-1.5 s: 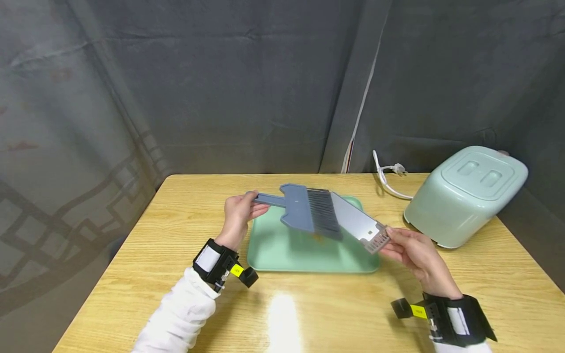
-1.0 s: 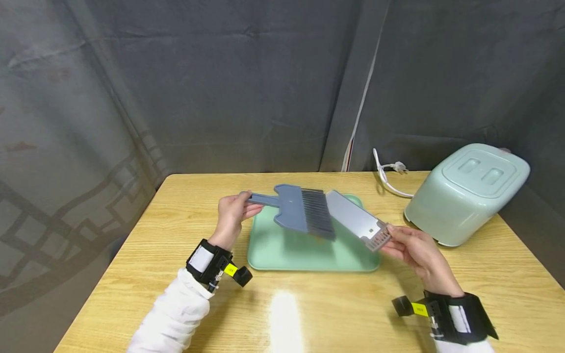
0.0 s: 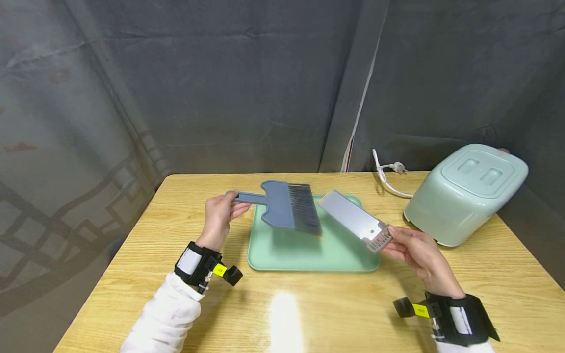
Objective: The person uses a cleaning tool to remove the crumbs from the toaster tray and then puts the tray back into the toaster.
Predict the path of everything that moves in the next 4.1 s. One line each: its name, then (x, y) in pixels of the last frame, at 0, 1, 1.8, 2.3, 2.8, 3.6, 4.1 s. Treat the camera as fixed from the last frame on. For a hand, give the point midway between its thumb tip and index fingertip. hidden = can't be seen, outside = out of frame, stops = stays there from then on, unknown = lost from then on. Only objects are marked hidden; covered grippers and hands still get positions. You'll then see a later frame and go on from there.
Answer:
blue-gray hand brush: (281, 205) (312, 199) (307, 210) (301, 208) (294, 208) (281, 207) (305, 201)
left hand: (241, 194) (273, 187) (269, 196) (263, 195) (256, 195) (242, 194) (265, 187)

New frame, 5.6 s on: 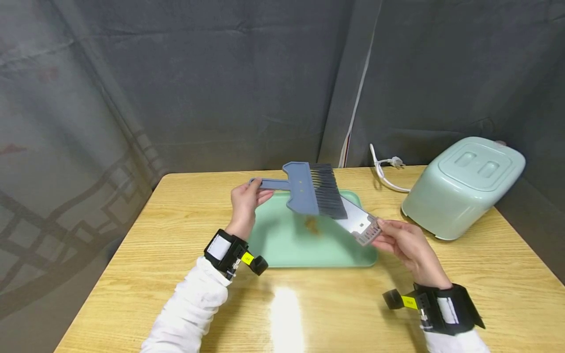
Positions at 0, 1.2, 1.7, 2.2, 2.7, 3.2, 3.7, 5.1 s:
blue-gray hand brush: (303, 188) (282, 180) (275, 178) (277, 168) (284, 168) (282, 176) (273, 179) (291, 195)
left hand: (265, 181) (247, 178) (241, 176) (241, 173) (252, 170) (250, 176) (240, 179) (253, 190)

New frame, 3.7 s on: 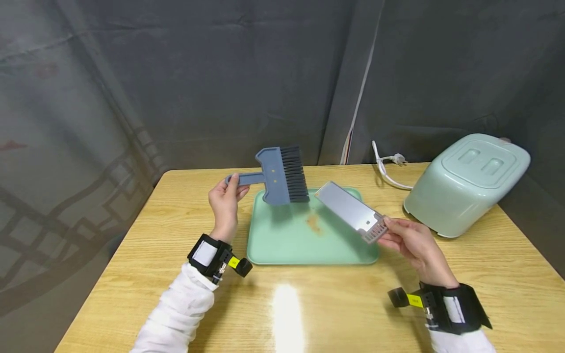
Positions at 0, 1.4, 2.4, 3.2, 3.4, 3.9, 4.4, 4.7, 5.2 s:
blue-gray hand brush: (275, 176) (292, 193) (284, 184) (280, 187) (277, 186) (294, 192) (284, 194) (278, 193) (269, 192)
left hand: (241, 177) (255, 187) (246, 182) (245, 185) (241, 185) (256, 187) (247, 190) (241, 191) (232, 193)

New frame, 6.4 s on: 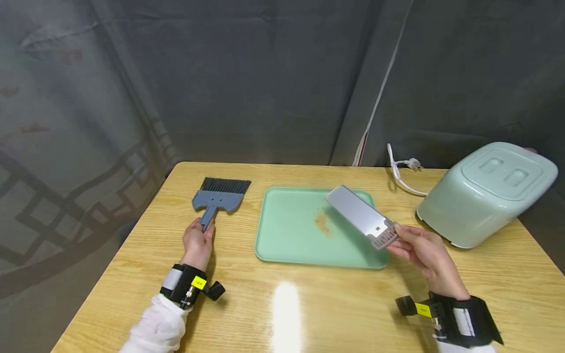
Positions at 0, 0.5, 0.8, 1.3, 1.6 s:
silver toaster crumb tray: (361, 216) (361, 217) (362, 217) (368, 218) (381, 221)
left hand: (197, 223) (197, 223) (197, 221) (235, 198) (293, 175)
right hand: (402, 230) (400, 231) (402, 232) (404, 239) (416, 245)

